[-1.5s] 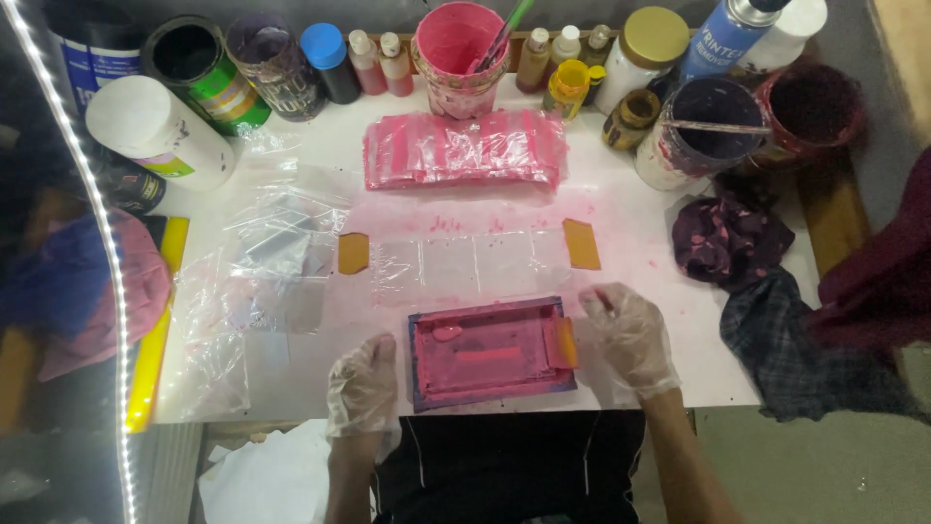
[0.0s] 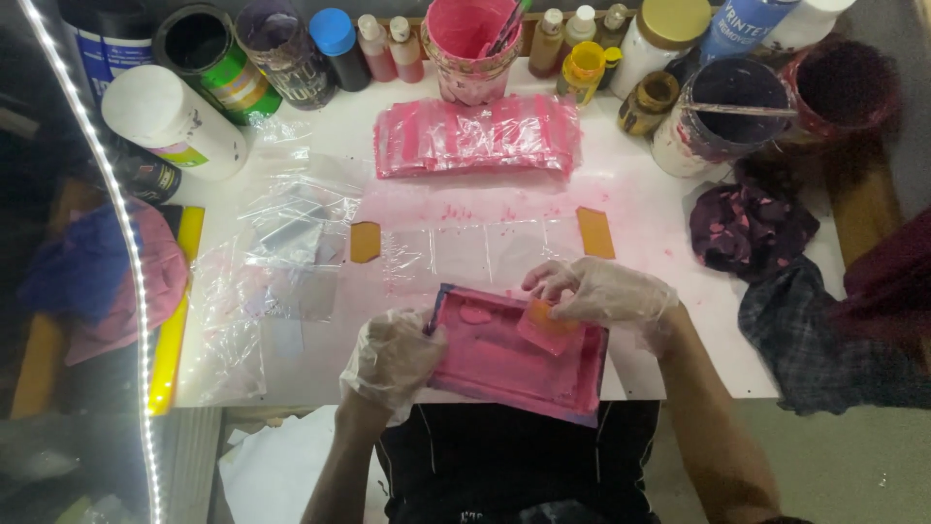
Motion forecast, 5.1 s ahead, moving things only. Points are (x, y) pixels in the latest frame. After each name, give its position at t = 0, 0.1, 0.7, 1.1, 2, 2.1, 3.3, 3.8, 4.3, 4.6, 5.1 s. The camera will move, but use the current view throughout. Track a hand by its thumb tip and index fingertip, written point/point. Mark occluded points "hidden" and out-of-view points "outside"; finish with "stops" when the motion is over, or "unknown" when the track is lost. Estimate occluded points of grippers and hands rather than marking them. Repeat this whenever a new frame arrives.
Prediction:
pink-inked screen printing frame: (516, 354) (518, 346) (559, 238) (552, 234) (611, 226) (606, 224) (583, 238) (631, 321) (592, 287) (545, 252) (552, 252)
small orange squeegee with pink ink: (547, 325) (547, 322) (595, 250) (585, 252) (669, 172) (660, 173) (645, 182) (689, 283) (641, 242) (577, 204) (585, 202)
left hand: (459, 328)/(450, 304) (464, 306)/(452, 276) (474, 235)/(445, 198) (528, 215)/(503, 174) (575, 205)/(581, 181) (572, 205)/(576, 184) (552, 215)/(534, 178) (597, 289)/(576, 257) (554, 270)/(534, 253) (518, 243)/(500, 234) (520, 245)/(503, 231)
right hand: (548, 318)/(539, 320) (554, 316)/(545, 312) (586, 248)/(593, 236) (584, 249)/(591, 234) (673, 177)/(685, 174) (666, 174)/(673, 175) (658, 178)/(646, 177) (708, 286)/(693, 282) (656, 248)/(647, 245) (594, 205)/(585, 202) (599, 202)/(593, 200)

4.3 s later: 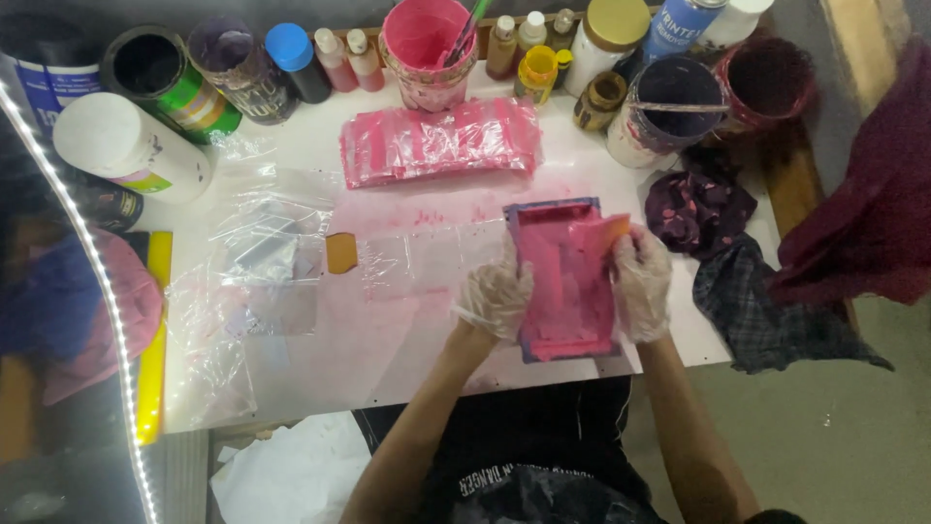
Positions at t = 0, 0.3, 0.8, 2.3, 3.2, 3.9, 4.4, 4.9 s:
pink-inked screen printing frame: (561, 279) (515, 250) (522, 249) stops
small orange squeegee with pink ink: (602, 236) (541, 203) (548, 200) (536, 205) (535, 208) (510, 195) (507, 236) (516, 238)
left hand: (526, 266)/(506, 251) (490, 243)/(472, 235) (492, 243)/(475, 231) (501, 247)/(481, 203) (506, 289)/(479, 193) (505, 291)/(481, 203) stops
right hand: (616, 238)/(608, 237) (558, 202)/(549, 200) (563, 198)/(557, 196) (551, 201)/(553, 199) (550, 203)/(552, 202) (516, 189)/(524, 187) (528, 246)/(514, 240) (523, 250)/(524, 239)

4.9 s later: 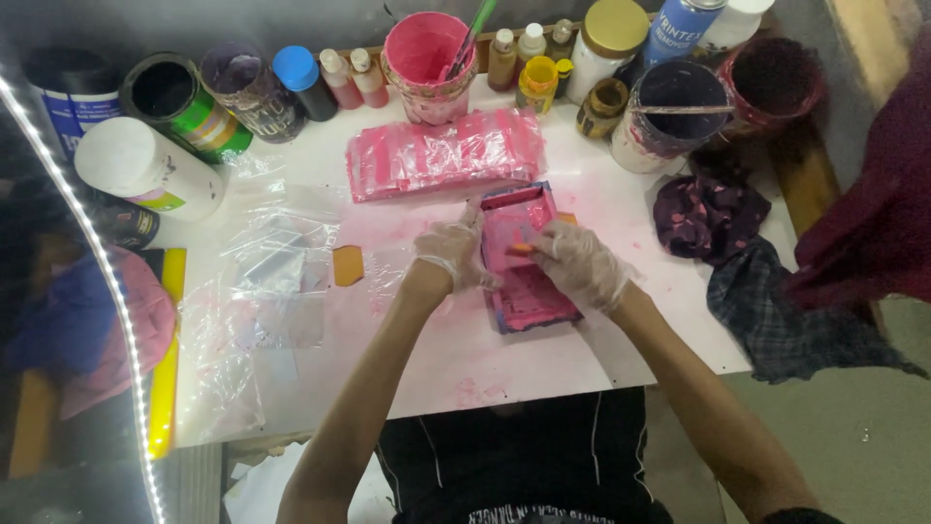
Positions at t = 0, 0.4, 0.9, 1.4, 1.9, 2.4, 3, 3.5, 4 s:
small orange squeegee with pink ink: (521, 249) (502, 218) (531, 301) (506, 218) (527, 303) (501, 222) (528, 280) (508, 239) (522, 297)
right hand: (528, 261)/(529, 251) (519, 215)/(521, 214) (538, 281)/(537, 298) (518, 234)/(527, 228) (532, 302)/(532, 300) (514, 236)/(526, 232) (531, 279)/(532, 286) (513, 227)/(522, 225) (521, 304)/(532, 304)

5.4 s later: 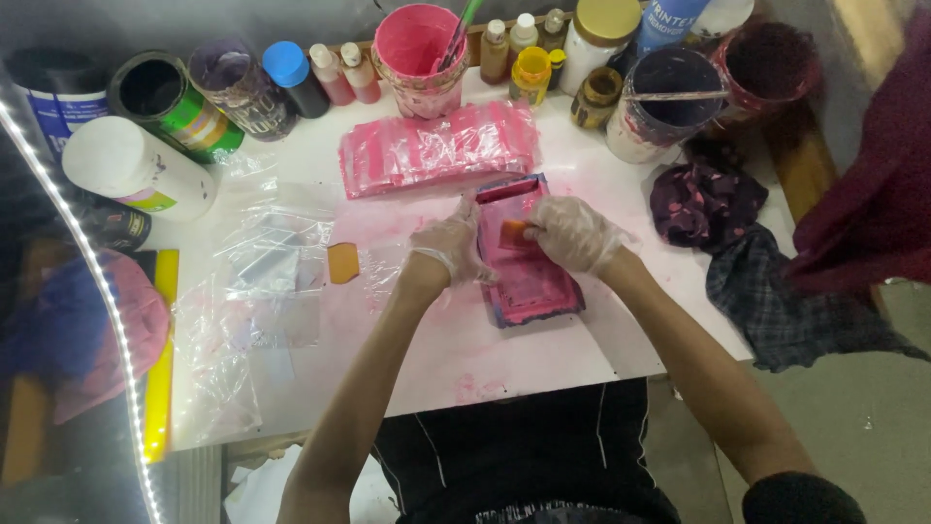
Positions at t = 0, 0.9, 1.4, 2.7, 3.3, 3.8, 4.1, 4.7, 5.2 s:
pink-inked screen printing frame: (528, 250) (524, 250) (529, 250) (525, 250) (521, 251) (522, 249) (525, 246) (537, 241) (612, 197)
small orange squeegee with pink ink: (516, 233) (518, 272) (514, 222) (531, 222) (541, 234) (547, 234) (550, 232) (563, 228) (643, 190)
left hand: (497, 289)/(475, 210) (497, 290)/(476, 211) (495, 285)/(475, 212) (501, 288)/(479, 210) (505, 252)/(474, 222) (486, 235)/(473, 235) (474, 255)/(468, 244) (489, 279)/(475, 234) (484, 274)/(470, 249)
right hand: (523, 238)/(532, 232) (544, 273)/(542, 282) (518, 236)/(521, 226) (530, 233)/(538, 222) (537, 239)/(550, 234) (542, 235)/(561, 235) (556, 257)/(570, 249) (578, 254)/(580, 255) (654, 224)/(657, 226)

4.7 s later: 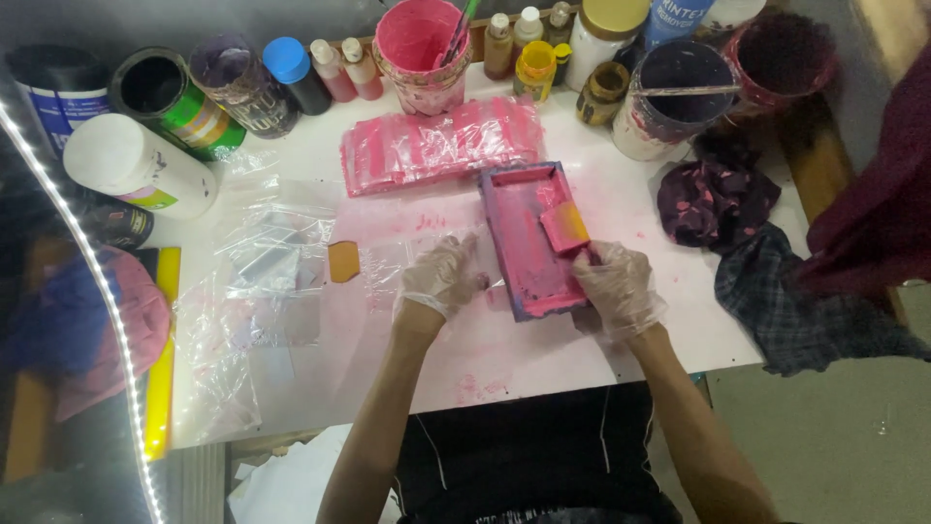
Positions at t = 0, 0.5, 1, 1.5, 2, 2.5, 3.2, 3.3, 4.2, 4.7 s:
pink-inked screen printing frame: (538, 240) (614, 196) (495, 246) (471, 251) (473, 256) stops
small orange squeegee with pink ink: (564, 227) (646, 189) (524, 231) (501, 239) (503, 243) (500, 246) (500, 246) (500, 246) (483, 230) (465, 214)
left hand: (488, 279)/(476, 233) (484, 274)/(470, 249) (444, 259)/(436, 253) (469, 267)/(450, 264) (464, 279)/(443, 267) (461, 282)/(446, 272) (460, 275)/(441, 262) (460, 276)/(440, 264) (459, 279)/(450, 282) (455, 274)/(440, 280)
right hand: (580, 254)/(582, 255) (658, 224)/(661, 226) (540, 261)/(545, 260) (514, 261)/(520, 263) (517, 271)/(523, 261) (510, 272)/(518, 263) (554, 234)/(542, 248) (560, 220)/(552, 240) (491, 239)/(496, 224) (485, 218)/(483, 203)

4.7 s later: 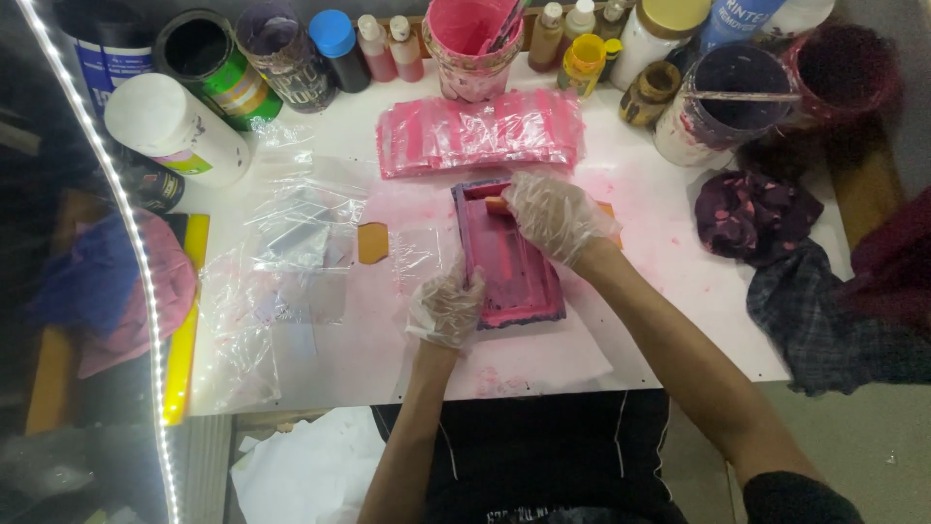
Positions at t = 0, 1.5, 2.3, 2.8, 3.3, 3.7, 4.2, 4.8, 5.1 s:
small orange squeegee with pink ink: (499, 205) (503, 261) (486, 201) (496, 254) (526, 237) (517, 240) stops
left hand: (485, 265)/(468, 270) (473, 293)/(481, 268) (494, 287)/(479, 282) (488, 291)/(479, 301) (484, 283)/(475, 297) (436, 267)/(428, 255) (423, 254)/(414, 254) (391, 234)/(390, 245) (405, 230)/(401, 241)
right hand: (519, 211)/(518, 196) (513, 266)/(514, 260) (497, 205)/(499, 194) (510, 253)/(523, 240) (530, 245)/(532, 238) (521, 246)/(525, 238) (521, 244)/(524, 234) stops

